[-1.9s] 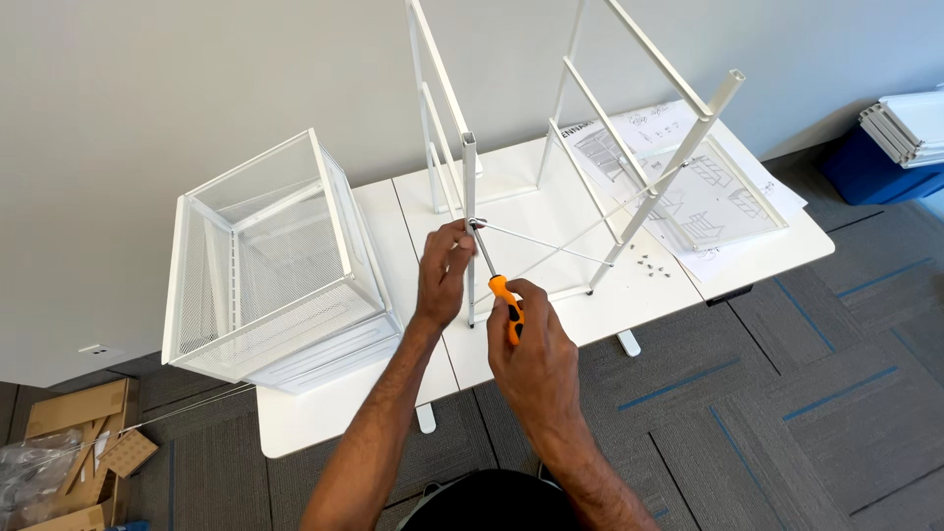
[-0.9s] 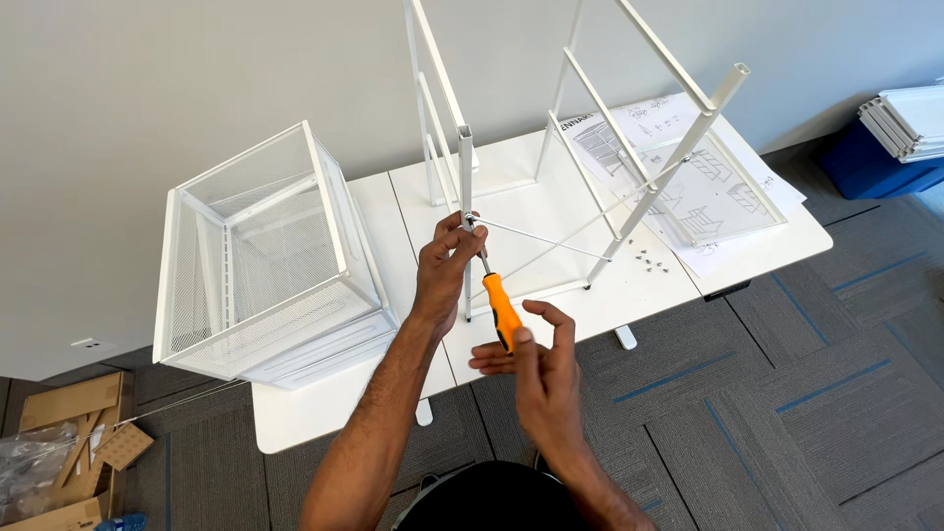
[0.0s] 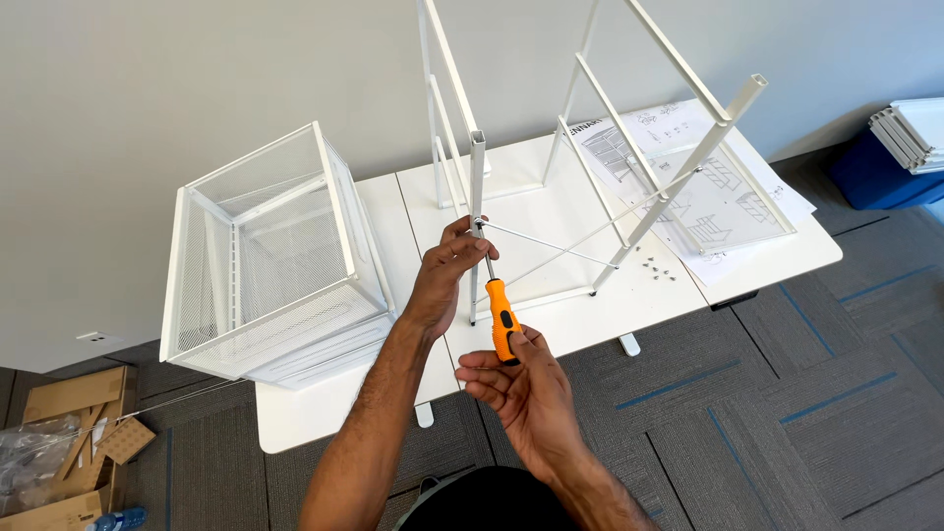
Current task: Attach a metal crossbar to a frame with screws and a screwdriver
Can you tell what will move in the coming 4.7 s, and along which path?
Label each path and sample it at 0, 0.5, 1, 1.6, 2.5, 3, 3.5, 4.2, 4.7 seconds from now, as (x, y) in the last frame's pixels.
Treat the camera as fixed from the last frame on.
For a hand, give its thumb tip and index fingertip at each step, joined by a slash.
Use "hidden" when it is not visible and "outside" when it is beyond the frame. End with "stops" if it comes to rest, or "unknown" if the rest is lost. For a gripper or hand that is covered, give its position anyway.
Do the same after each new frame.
right hand: (517, 335)/(511, 342) (475, 363)/(505, 335) (525, 330)/(508, 314) (511, 332)/(513, 306) (513, 340)/(514, 310) (478, 355)/(515, 314) (515, 325)/(510, 305) (501, 322)/(504, 298) (480, 324)/(502, 301)

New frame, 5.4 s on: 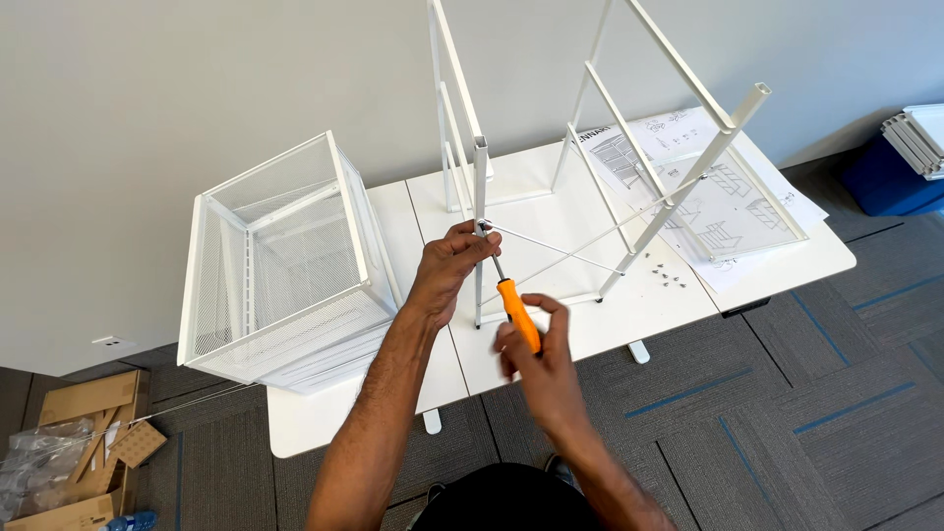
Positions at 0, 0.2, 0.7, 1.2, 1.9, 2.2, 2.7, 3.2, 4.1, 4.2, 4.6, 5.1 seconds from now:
orange-handled screwdriver: (509, 292) (510, 293) (507, 297) (510, 301) (527, 293) (523, 291) (528, 298) (580, 333) (785, 367) (790, 357) (766, 327) (645, 423)
small silver screw: hidden hidden hidden hidden hidden hidden hidden hidden (655, 282) (663, 277) (714, 289) (620, 378)
left hand: (498, 239)/(497, 248) (502, 241)/(503, 250) (497, 243)/(506, 252) (505, 251)/(507, 260) (506, 245)/(507, 249) (512, 252)/(523, 257) (516, 259)/(527, 270) (498, 271)/(502, 259) (672, 293)/(663, 288) (675, 288)/(671, 289) (709, 286)/(713, 286) (618, 381)/(624, 377)
right hand: (523, 316)/(517, 310) (503, 328)/(521, 302) (530, 310)/(516, 293) (500, 325)/(518, 306) (513, 315)/(531, 290) (521, 302)/(532, 283) (529, 310)/(533, 302) (569, 349)/(581, 335) (794, 367)/(771, 366) (798, 358)/(778, 357) (776, 334)/(757, 322) (653, 438)/(637, 422)

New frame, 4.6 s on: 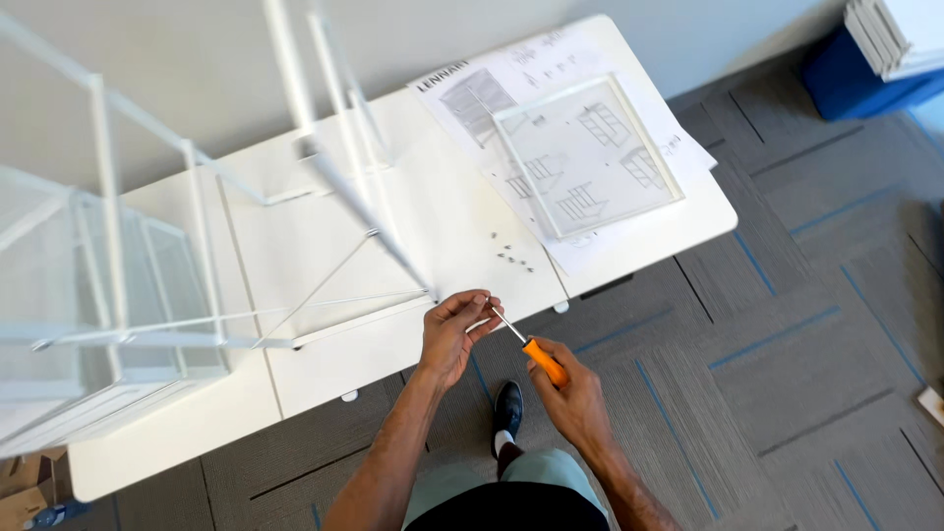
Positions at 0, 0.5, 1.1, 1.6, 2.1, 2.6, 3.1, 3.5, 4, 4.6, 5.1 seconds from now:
orange-handled screwdriver: (533, 350) (379, 475) outside (309, 421) (282, 402) (270, 396) (263, 401) (257, 401) (278, 391) (253, 391) (246, 396)
small silver screw: (488, 301) (316, 450) (255, 477) (276, 370) (252, 355) (243, 350) (241, 348) (237, 351) (249, 344) (226, 339) (228, 342)
left hand: (481, 299)/(490, 296) (307, 457)/(328, 444) outside/(238, 504) (246, 359)/(237, 326) (212, 333)/(207, 318) (219, 337)/(211, 324) (223, 333)/(216, 320) (223, 334)/(215, 321) (240, 349)/(256, 362) (248, 358)/(259, 353) (217, 320)/(219, 302)
right hand: (535, 362)/(530, 341) (379, 497)/(381, 470) outside/(289, 520) (302, 440)/(314, 413) (273, 419)/(291, 396) (258, 413)/(282, 393) (265, 404)/(252, 399) (263, 392)/(251, 402) (295, 376)/(289, 386) (241, 422)/(272, 404) (234, 419)/(257, 411)

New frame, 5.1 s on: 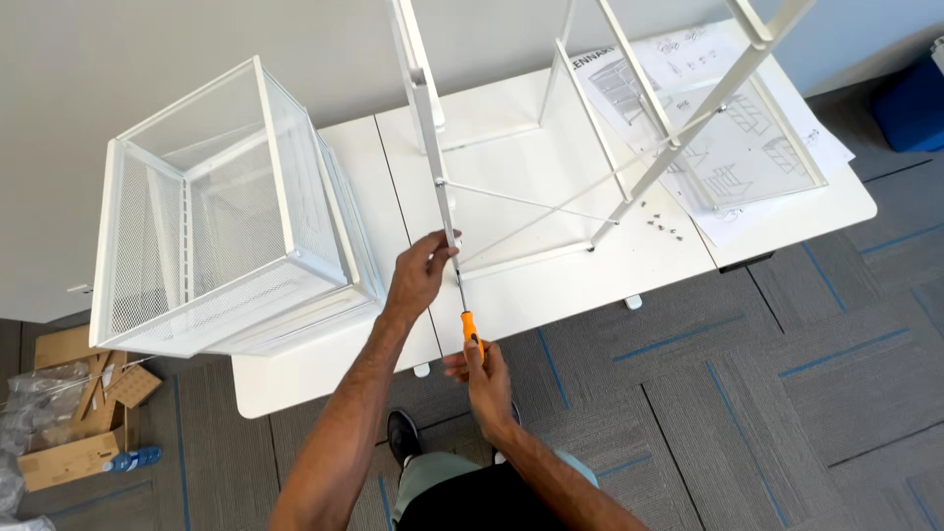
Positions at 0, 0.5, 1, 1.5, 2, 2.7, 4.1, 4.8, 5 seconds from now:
right hand: (467, 336)/(467, 339) (477, 330)/(489, 336) (496, 328)/(478, 343) (485, 319)/(461, 336) (477, 319)/(476, 326) (484, 322)/(457, 331) (462, 327)/(477, 317) (477, 315)/(478, 319) (480, 314)/(462, 324)

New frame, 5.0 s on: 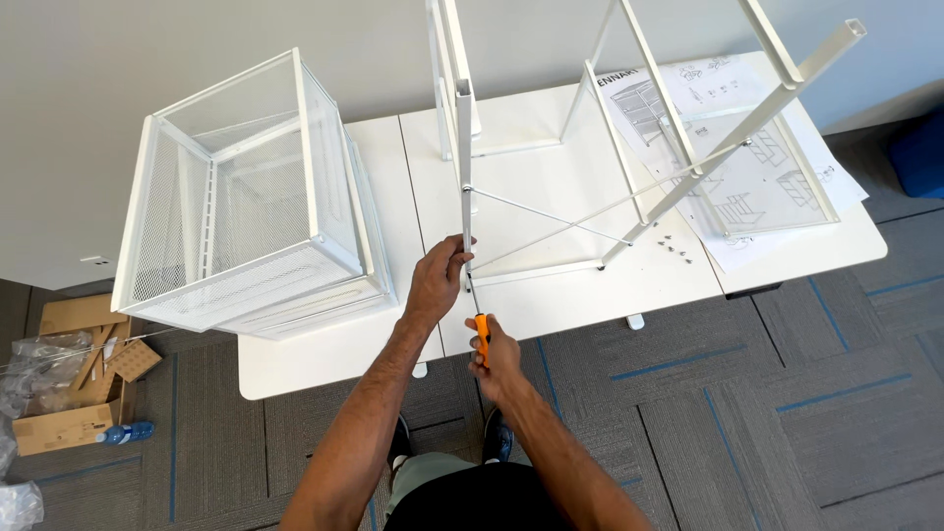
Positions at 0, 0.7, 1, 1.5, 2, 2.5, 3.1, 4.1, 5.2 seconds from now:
orange-handled screwdriver: (481, 322) (478, 321) (485, 315) (482, 313) (481, 318) (484, 312) (481, 319) (485, 319) (617, 356)
left hand: (472, 255)/(473, 241) (470, 254)/(472, 242) (472, 254)/(473, 241) (471, 254)/(473, 241) (470, 254)/(473, 240) (471, 255)/(472, 242) (472, 254)/(474, 242) (472, 254)/(472, 242) (473, 302)/(462, 283)
right hand: (490, 315)/(471, 324) (493, 311)/(470, 323) (481, 319)/(488, 319) (490, 310)/(477, 322) (489, 309)/(469, 316) (481, 316)/(486, 315) (489, 315)/(471, 317) (495, 299)/(473, 311) (612, 341)/(612, 344)

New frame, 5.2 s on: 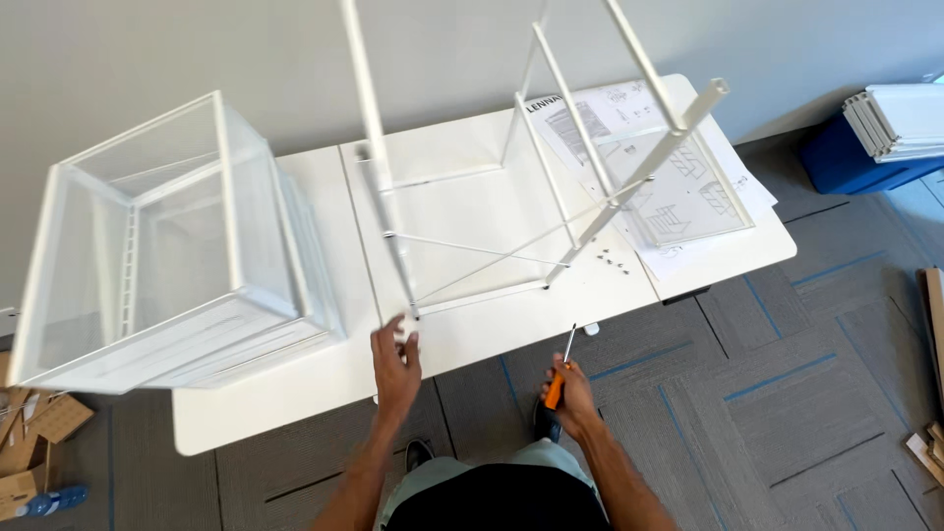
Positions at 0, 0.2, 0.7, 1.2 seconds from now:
orange-handled screwdriver: (561, 375) (635, 322) (691, 256) (747, 191)
white rectangular metal top frame: (679, 187) (679, 187) (684, 182) (723, 114)
left hand: (415, 336)/(404, 317) (483, 349)/(483, 335) (597, 353)/(595, 340) (615, 340)/(616, 325)
right hand: (555, 360)/(555, 364) (617, 318)/(624, 348) (654, 256)/(656, 241) (732, 177)/(751, 181)

